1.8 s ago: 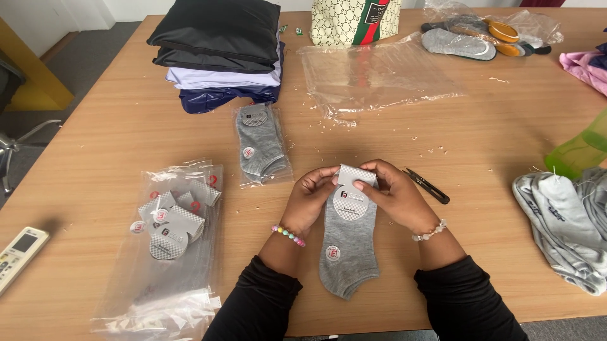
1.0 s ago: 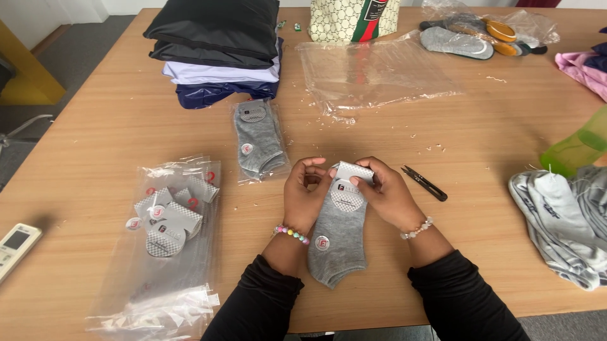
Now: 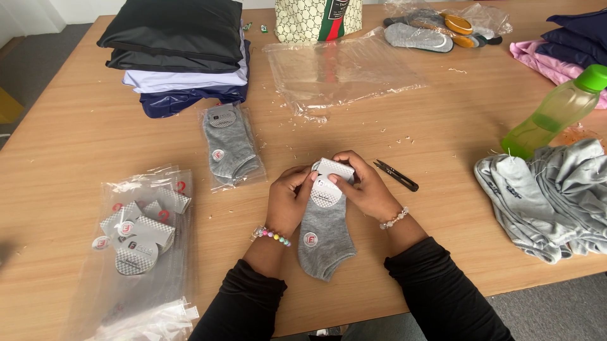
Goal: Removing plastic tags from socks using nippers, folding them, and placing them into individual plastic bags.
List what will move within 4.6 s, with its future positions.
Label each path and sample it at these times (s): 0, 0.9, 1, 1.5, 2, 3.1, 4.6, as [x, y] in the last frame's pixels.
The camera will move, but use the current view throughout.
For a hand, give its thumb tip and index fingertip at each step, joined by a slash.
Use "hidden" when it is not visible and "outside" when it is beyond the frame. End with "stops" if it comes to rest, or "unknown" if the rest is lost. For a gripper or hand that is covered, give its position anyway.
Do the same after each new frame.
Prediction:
grey ankle socks with card label: [324, 222] [323, 216] [322, 217] [328, 216] [330, 217] [328, 220] [341, 245]
stack of clear bags with sock labels: [138, 254] [138, 254] [138, 254] [138, 254] [138, 254] [138, 254] [162, 270]
left hand: [315, 174]/[319, 166] [300, 169]/[310, 164] [296, 166]/[313, 165] [313, 174]/[310, 172] [315, 194]/[282, 154] [72, 313]/[70, 300] [256, 283]/[266, 244]
right hand: [333, 179]/[333, 162] [325, 175]/[322, 170] [325, 174]/[322, 172] [328, 177]/[328, 171] [317, 178]/[316, 174] [318, 183]/[315, 174] [343, 216]/[334, 211]

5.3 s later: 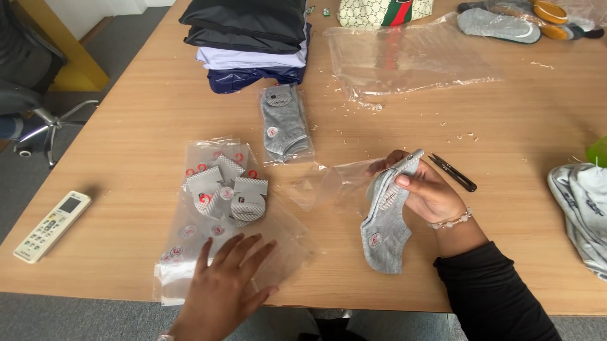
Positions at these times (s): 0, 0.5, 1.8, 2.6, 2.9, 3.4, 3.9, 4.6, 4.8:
grey ankle socks with card label: [387, 214] [381, 216] [376, 217] [443, 336] outside outside [390, 339] [387, 311] [377, 301]
clear plastic sock bag: [327, 185] [336, 182] [338, 179] [356, 192] [354, 201] [351, 225] [365, 226] [346, 219] [348, 210]
stack of clear bags with sock labels: [218, 227] [213, 226] [200, 225] stops
left hand: [274, 288]/[271, 244] [251, 314]/[244, 246] [139, 275]/[142, 263] [334, 248]/[316, 196] [331, 293]/[335, 249] [329, 290]/[331, 288] [365, 308]/[374, 291] [366, 314]/[378, 297] [359, 296]/[371, 274]
right hand: [397, 180]/[388, 171] [391, 181]/[380, 175] [376, 185]/[366, 180] [434, 307]/[430, 290] outside/[421, 312] outside [384, 303]/[384, 312] [391, 276]/[403, 300] [380, 283]/[372, 274]

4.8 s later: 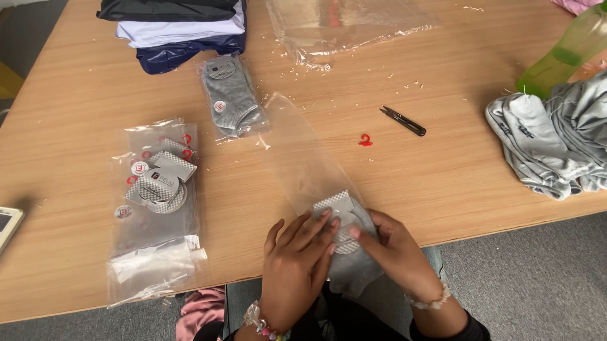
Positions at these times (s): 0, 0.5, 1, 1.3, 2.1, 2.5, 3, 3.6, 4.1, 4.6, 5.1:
grey ankle socks with card label: [349, 246] [345, 233] [341, 230] [330, 226] [325, 220] [336, 224] [339, 221] [337, 220] [330, 210] [330, 210] [324, 197]
clear plastic sock bag: [309, 166] [312, 154] [316, 167] [301, 174] [308, 188] [320, 185] [322, 174] [324, 179] [319, 174] stops
left hand: [332, 245]/[340, 222] [334, 248]/[345, 230] [275, 222]/[269, 194] [305, 201]/[292, 177] [309, 203]/[279, 174] [330, 210]/[280, 173] [338, 243]/[337, 210] [325, 228]/[329, 223] [325, 224]/[331, 221] [320, 224]/[324, 219] [316, 221]/[322, 215]
right hand: [351, 230]/[343, 224] [350, 222]/[362, 219] [354, 212]/[375, 198] [336, 222]/[345, 205] [350, 229]/[357, 222] [343, 285]/[334, 259] [330, 292]/[333, 256] [324, 299]/[330, 247] [330, 268]/[326, 232] [352, 263]/[332, 234] [337, 246]/[321, 218]

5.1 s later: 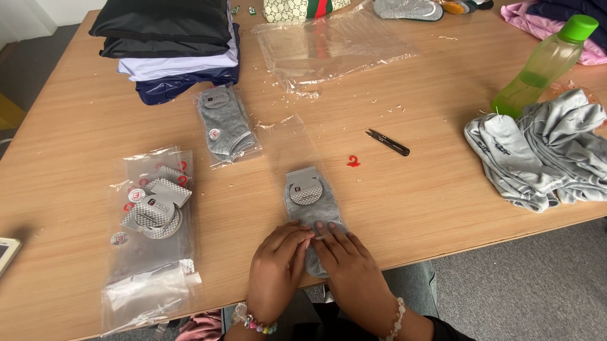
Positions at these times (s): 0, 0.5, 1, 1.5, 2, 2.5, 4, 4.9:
grey ankle socks with card label: [314, 218] [314, 211] [322, 212] [320, 214] [320, 209] [320, 208] [341, 219] [336, 207]
clear plastic sock bag: [305, 192] [304, 188] [319, 189] [317, 193] [315, 193] [315, 192] [329, 197] [326, 188]
left hand: [306, 241]/[312, 235] [273, 205]/[293, 198] [293, 190]/[316, 183] [293, 194]/[297, 177] [294, 192]/[303, 174] [288, 194]/[308, 185] [326, 206]/[289, 173] [331, 275]/[325, 240]
right hand: [329, 266]/[312, 238] [340, 254]/[322, 223] [304, 258]/[311, 213] [297, 272]/[308, 216] [292, 245]/[312, 195] [293, 246]/[307, 205] [367, 246]/[384, 212] [350, 262]/[340, 235]

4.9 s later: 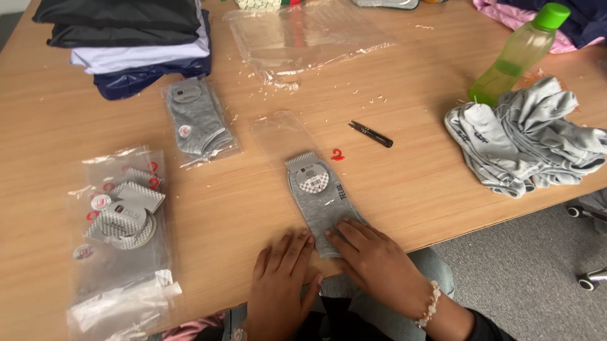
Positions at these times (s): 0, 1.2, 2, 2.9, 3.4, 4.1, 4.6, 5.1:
grey ankle socks with card label: [322, 204] [300, 186] [334, 176] [300, 193] [292, 181] [287, 173] [288, 181] [273, 211]
clear plastic sock bag: [311, 185] [290, 176] [317, 164] [298, 190] [294, 190] [297, 186] [302, 193] [294, 225]
left hand: [320, 275]/[313, 239] [324, 274]/[319, 242] [350, 267]/[331, 219] [278, 236]/[315, 211] [286, 238]/[315, 212] [275, 243]/[313, 211] [263, 261]/[308, 218] [311, 250]/[297, 214]
right hand: [339, 260]/[328, 233] [331, 228]/[319, 211] [379, 195]/[370, 189] [302, 271]/[308, 220] [297, 264]/[306, 219] [314, 263]/[312, 210] [350, 255]/[318, 223] [380, 264]/[346, 242]

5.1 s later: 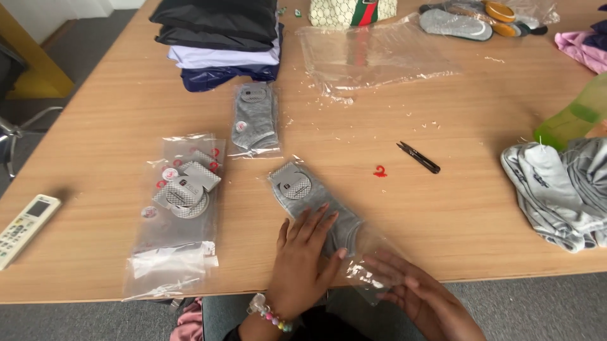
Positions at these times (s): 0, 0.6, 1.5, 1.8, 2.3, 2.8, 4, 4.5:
grey ankle socks with card label: [314, 208] [325, 210] [329, 214] [330, 215] [342, 220] [342, 220] [336, 216] [333, 216]
clear plastic sock bag: [330, 225] [339, 228] [344, 234] [344, 234] [345, 239] [344, 233] [338, 220] [335, 217]
left hand: [342, 251]/[335, 216] [325, 247]/[337, 220] [334, 272]/[349, 233] [356, 285]/[363, 286] [315, 331]/[308, 303] [327, 298]/[329, 296] [314, 277]/[308, 283] [317, 280]/[308, 271]
right hand: [409, 280]/[378, 253] [379, 303]/[350, 261] [404, 317]/[399, 308] [401, 283]/[401, 262] [412, 314]/[408, 296] [384, 289]/[386, 276] [376, 267]/[370, 282] [378, 287]/[369, 273]

